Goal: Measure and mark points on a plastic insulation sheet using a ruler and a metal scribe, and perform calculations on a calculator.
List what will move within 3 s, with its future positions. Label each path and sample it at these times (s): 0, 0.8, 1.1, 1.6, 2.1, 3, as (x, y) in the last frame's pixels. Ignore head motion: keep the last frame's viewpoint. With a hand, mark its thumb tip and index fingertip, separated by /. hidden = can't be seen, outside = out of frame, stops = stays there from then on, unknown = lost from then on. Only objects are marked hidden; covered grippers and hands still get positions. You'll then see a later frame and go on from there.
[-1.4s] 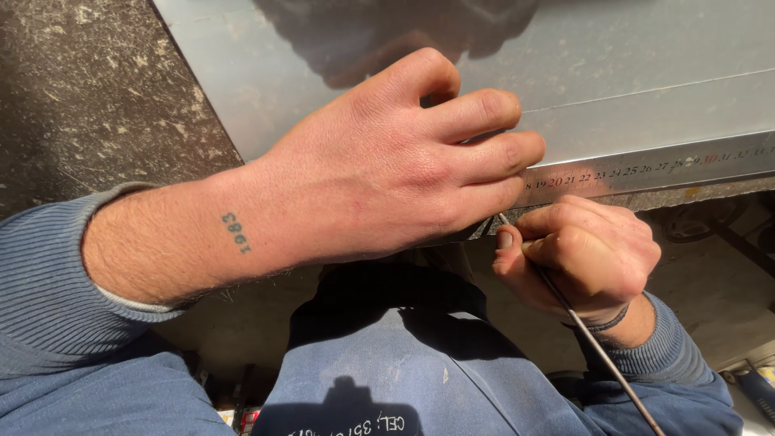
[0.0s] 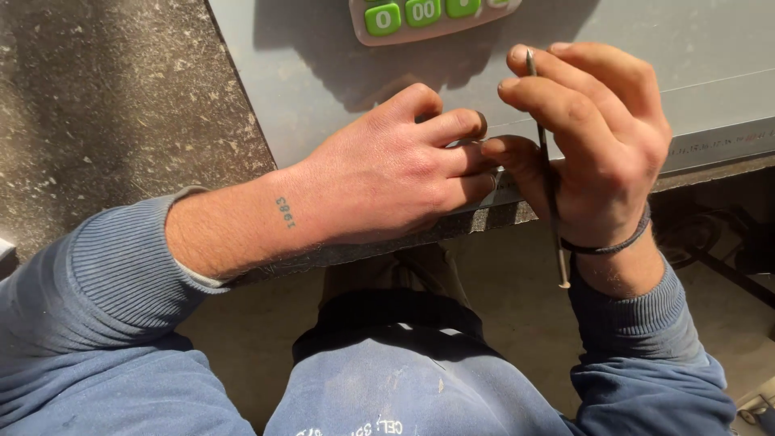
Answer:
thin metal scribe: (547, 170) (591, 263) (592, 268) (575, 257) (572, 257) (579, 271)
left hand: (454, 190)/(473, 177) (469, 182)/(487, 167) (465, 177)/(485, 161) (465, 180)/(488, 155) (470, 177)/(487, 155) (467, 176)/(494, 156)
right hand: (489, 134)/(525, 95) (530, 209)/(552, 206) (518, 205)/(545, 212) (510, 199)/(539, 215) (510, 197)/(534, 215) (508, 203)/(541, 222)

